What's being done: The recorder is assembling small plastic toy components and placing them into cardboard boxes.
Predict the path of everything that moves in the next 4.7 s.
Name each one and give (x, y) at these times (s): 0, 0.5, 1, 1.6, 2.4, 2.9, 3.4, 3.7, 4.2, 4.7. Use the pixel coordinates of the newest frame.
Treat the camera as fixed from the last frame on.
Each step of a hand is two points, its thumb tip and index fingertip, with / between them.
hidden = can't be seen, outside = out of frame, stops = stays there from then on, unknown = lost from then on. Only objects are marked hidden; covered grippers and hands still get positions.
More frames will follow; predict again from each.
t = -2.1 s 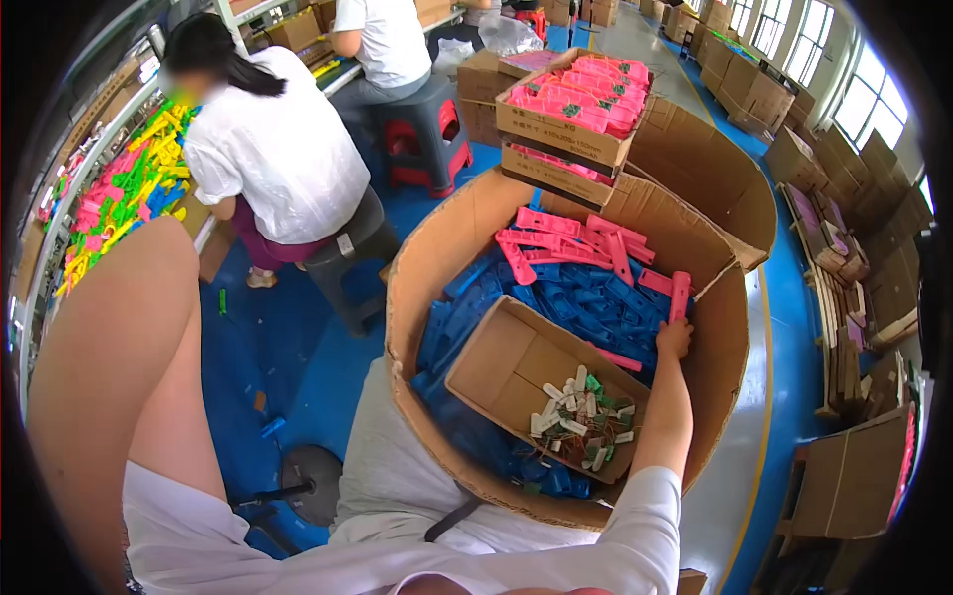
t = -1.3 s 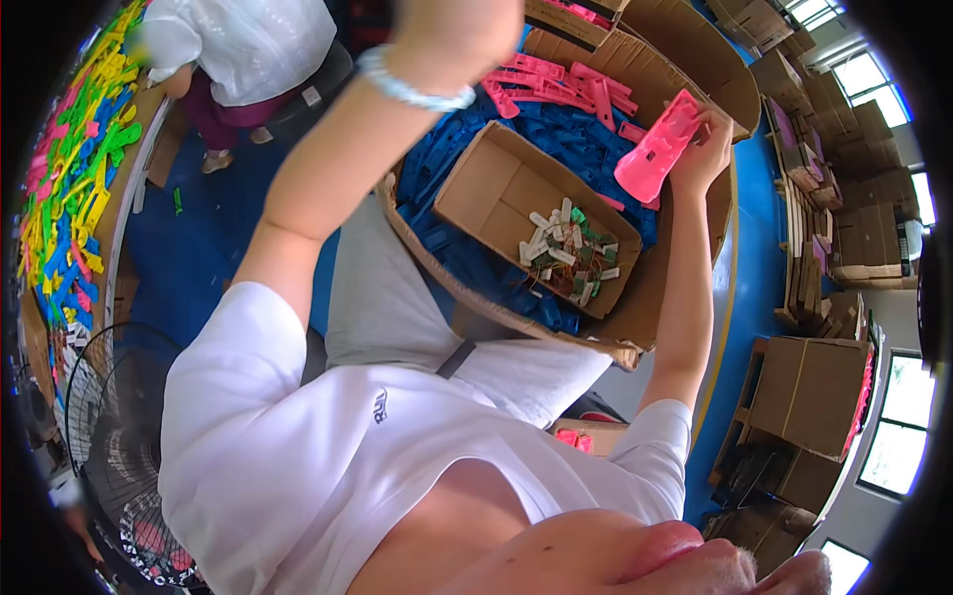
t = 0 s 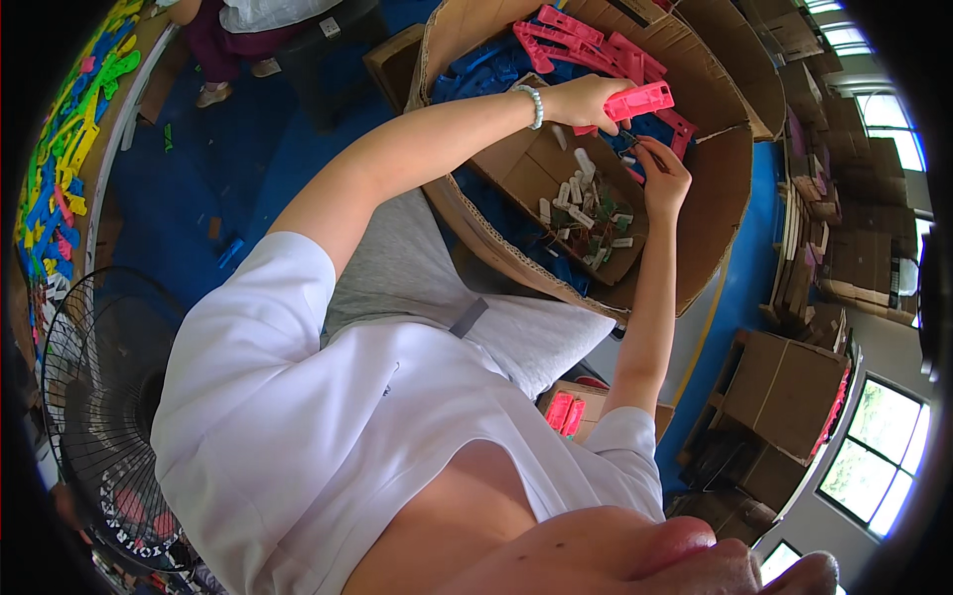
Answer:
pink plastic toy casing: (633, 103) (650, 97) (651, 98) (637, 76) (601, 115) (616, 91) (625, 75) (630, 68) (616, 23) outside
green circuit board with wired white piece: (627, 140) (642, 132) (650, 133) (653, 132) (615, 115) outside hidden hidden hidden hidden
left hand: (617, 131)/(638, 104) (636, 128)/(652, 98) (637, 127)/(655, 99) (633, 115)/(642, 85) (623, 112)/(617, 118) (633, 129)/(631, 112) (687, 41)/(674, 36) unknown
right hand: (640, 149)/(641, 141) (655, 147)/(659, 137) (653, 148)/(669, 137) (665, 142)/(662, 135) (637, 123)/(631, 118) (644, 117)/(638, 113) (680, 113)/(679, 109) (693, 30)/(689, 27) outside outside

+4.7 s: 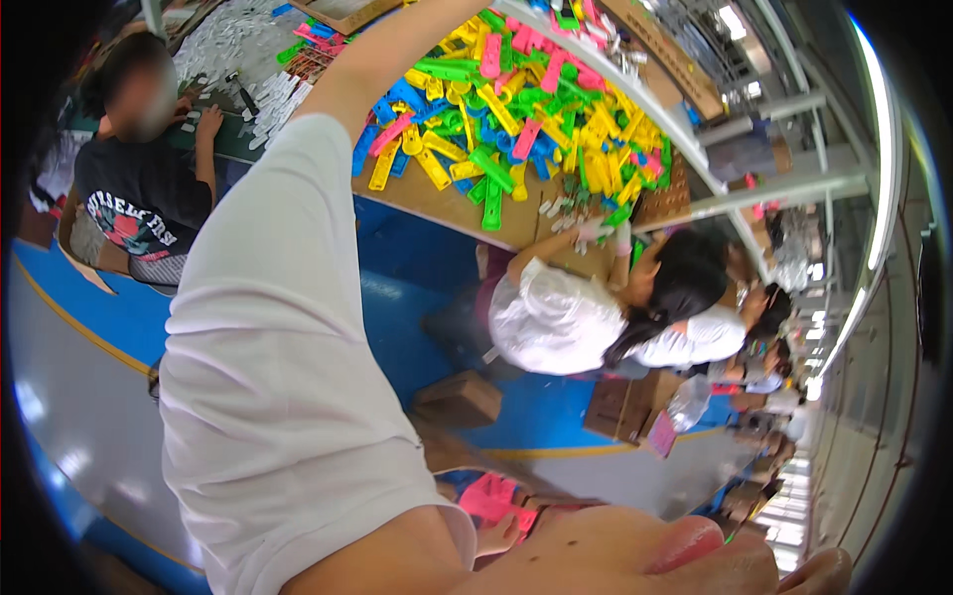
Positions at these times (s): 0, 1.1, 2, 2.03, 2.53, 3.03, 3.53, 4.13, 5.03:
pink plastic toy casing: (496, 506) (452, 503) (466, 549) (467, 549) (488, 545) (468, 546) (466, 551) (463, 555) (482, 550)
green circuit board with wired white piece: hidden (415, 511) (448, 547) (450, 546) (463, 552) (457, 543) (456, 545) (456, 551) (475, 550)
left hand: outside (464, 507)/(479, 498) (446, 546)/(474, 548) (448, 547)/(474, 549) (472, 549)/(490, 545) (471, 546)/(481, 547) (463, 547)/(480, 551) (461, 552)/(477, 556) (481, 552)/(500, 553)
right hand: (542, 504)/(545, 501) (417, 508)/(423, 509) (451, 551)/(454, 549) (451, 551)/(455, 549) (459, 558)/(463, 557) (456, 550)/(460, 549) (456, 551)/(459, 550) (456, 556)/(463, 559) (439, 546)/(456, 552)

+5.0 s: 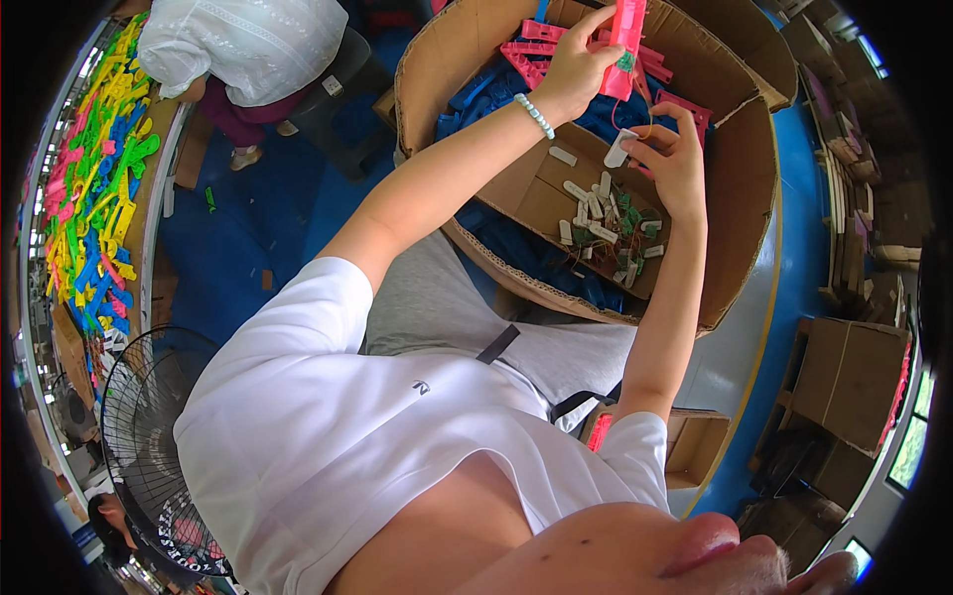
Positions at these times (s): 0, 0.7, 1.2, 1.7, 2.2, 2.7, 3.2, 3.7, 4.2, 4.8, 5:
pink plastic toy casing: (624, 45) (658, 127) (654, 130) (668, 143) (659, 123) (627, 86) (625, 79) (644, 118) (661, 123) (634, 161) (657, 237)
green circuit board with wired white piece: (625, 61) (641, 143) (637, 145) (646, 156) (631, 141) (615, 100) (610, 96) (621, 131) hidden hidden hidden
left hand: (626, 46)/(626, 10) (659, 113)/(676, 119) (658, 115)/(672, 125) (669, 121)/(687, 139) (659, 113)/(658, 96) (629, 70)/(634, 67) (626, 65)/(631, 56) (642, 107)/(650, 101) (649, 130)/(646, 109) (664, 138)/(669, 116) (687, 211)/(713, 190)
right hand: (624, 142)/(641, 109) (715, 108)/(720, 102) (701, 106)/(702, 92) (709, 124)/(714, 113) (677, 114)/(680, 99) (652, 102)/(663, 87) (623, 111)/(632, 102) (686, 114)/(683, 98) (662, 123)/(672, 108) (676, 148)/(705, 132) (663, 231)/(708, 215)

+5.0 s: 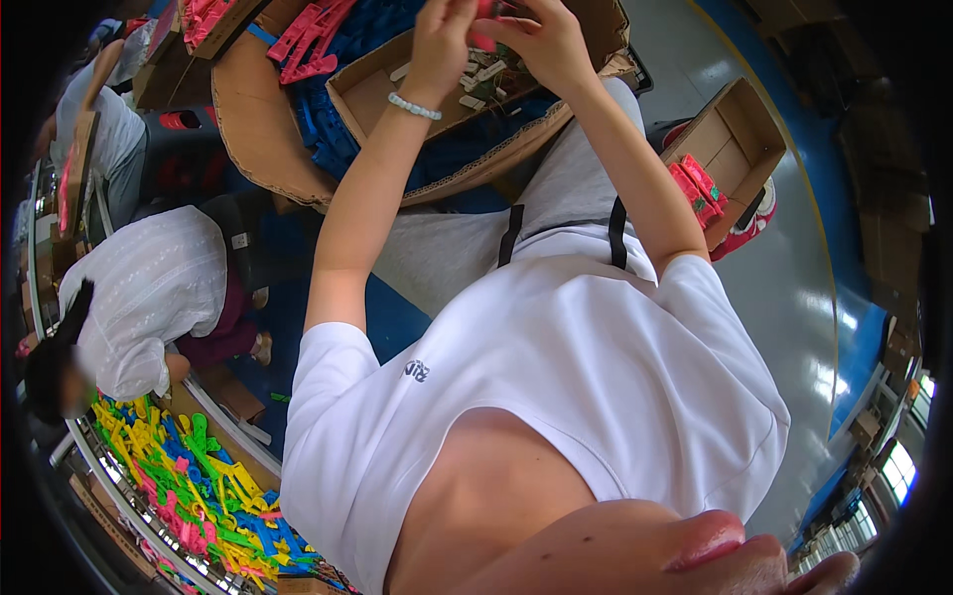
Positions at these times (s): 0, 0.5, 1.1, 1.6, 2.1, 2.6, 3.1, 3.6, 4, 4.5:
pink plastic toy casing: (484, 24) (749, 131) (711, 167) (685, 172) (685, 172) (685, 172) (685, 172) hidden hidden hidden
pink plastic toy casing: hidden hidden hidden hidden (348, 40) (348, 19) (348, 2) (333, 9) outside outside
green circuit board with wired white piece: hidden hidden hidden hidden hidden (440, 27) (395, 12) outside outside outside
left hand: outside outside (312, 59)/(314, 49) (318, 54)/(310, 61) (309, 24)/(300, 10) (378, 26)/(375, 9) (391, 21)/(384, 15) outside outside (369, 9)/outside
right hand: (490, 17)/outside (746, 144)/(756, 141) (723, 180)/(725, 168) (738, 83)/(739, 76) (466, 29)/(463, 22) (449, 28)/(439, 21) (403, 7)/(396, 3) outside outside outside

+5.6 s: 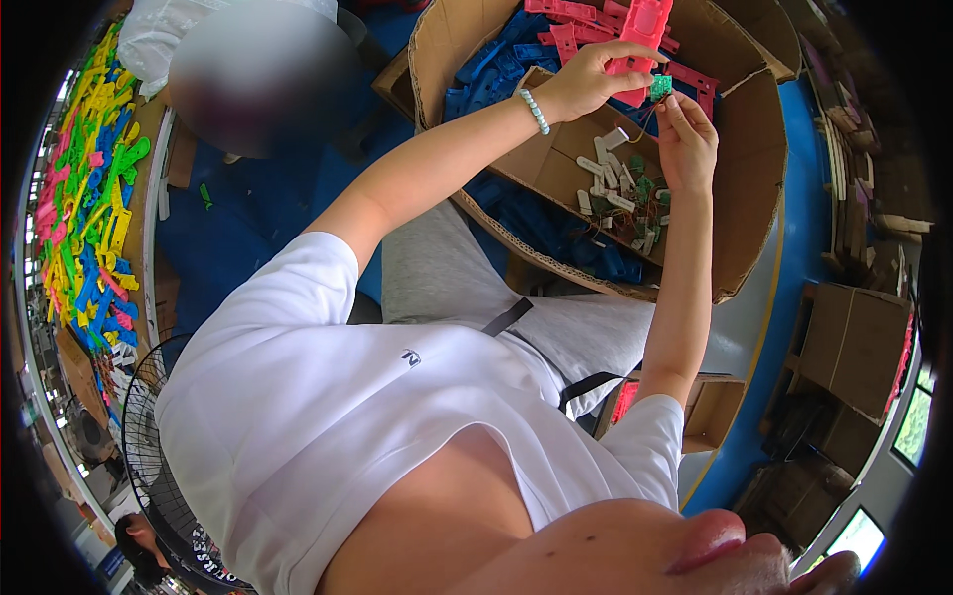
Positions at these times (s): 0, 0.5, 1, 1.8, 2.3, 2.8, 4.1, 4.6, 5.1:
pink plastic toy casing: (640, 45) (658, 71) (659, 62) (662, 66) (648, 41) (648, 104) (676, 126) (670, 169) (759, 487)
green circuit board with wired white piece: (660, 88) (644, 87) (638, 81) (642, 89) (638, 67) (628, 123) (663, 177) (650, 240) (743, 424)
left hand: (651, 84)/(662, 59) (646, 73)/(658, 40) (641, 76)/(649, 48) (641, 68)/(652, 52) (633, 45)/(637, 18) (650, 94)/(658, 80) (682, 116)/(703, 116) (653, 185)/(652, 154) (703, 265)/(737, 226)
right hand: (676, 100)/(673, 91) (664, 94)/(661, 87) (656, 91)/(660, 87) (663, 88)/(670, 77) (614, 115)/(608, 112) (713, 97)/(717, 92) (720, 98)/(726, 85) (681, 180)/(688, 163) (754, 392)/(761, 389)

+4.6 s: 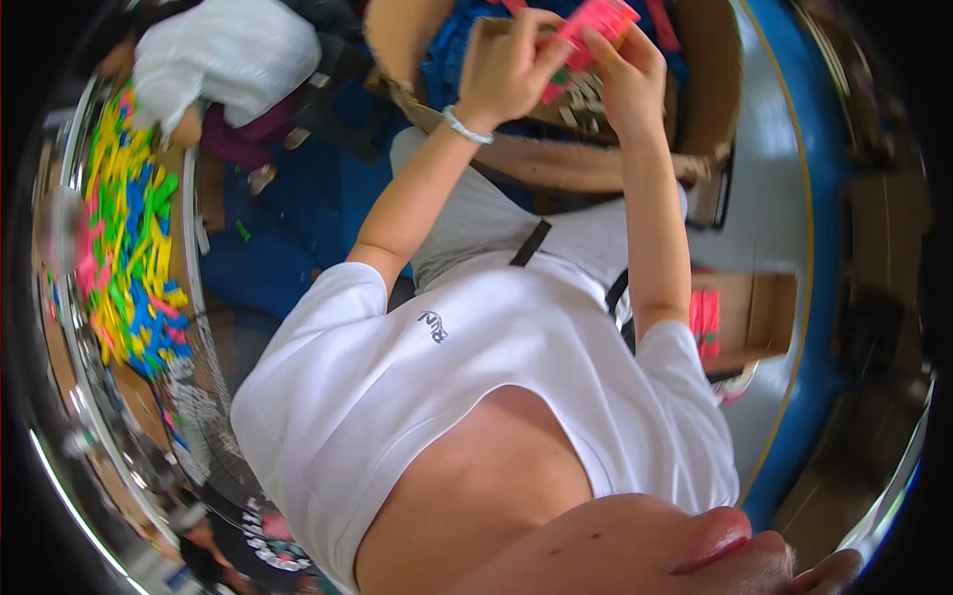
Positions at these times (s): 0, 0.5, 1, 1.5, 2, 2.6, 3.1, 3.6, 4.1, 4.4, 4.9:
pink plastic toy casing: (587, 33) (791, 242) (718, 304) (693, 284) stops
green circuit board with wired white piece: (563, 71) (770, 238) (722, 328) (719, 324) (719, 324) (719, 324) hidden hidden hidden hidden hidden
green circuit board with wired white piece: hidden hidden hidden hidden hidden (574, 13) outside (538, 1) outside outside outside
left hand: (565, 43)/(554, 22) (641, 85)/(657, 42) outside (521, 1)/outside outside outside outside outside outside outside outside
right hand: (585, 28)/(587, 15) (794, 245)/(801, 241) (733, 305)/(730, 302) (748, 306)/(753, 300) (630, 57)/(636, 60) (579, 9)/(577, 6) outside outside outside outside outside

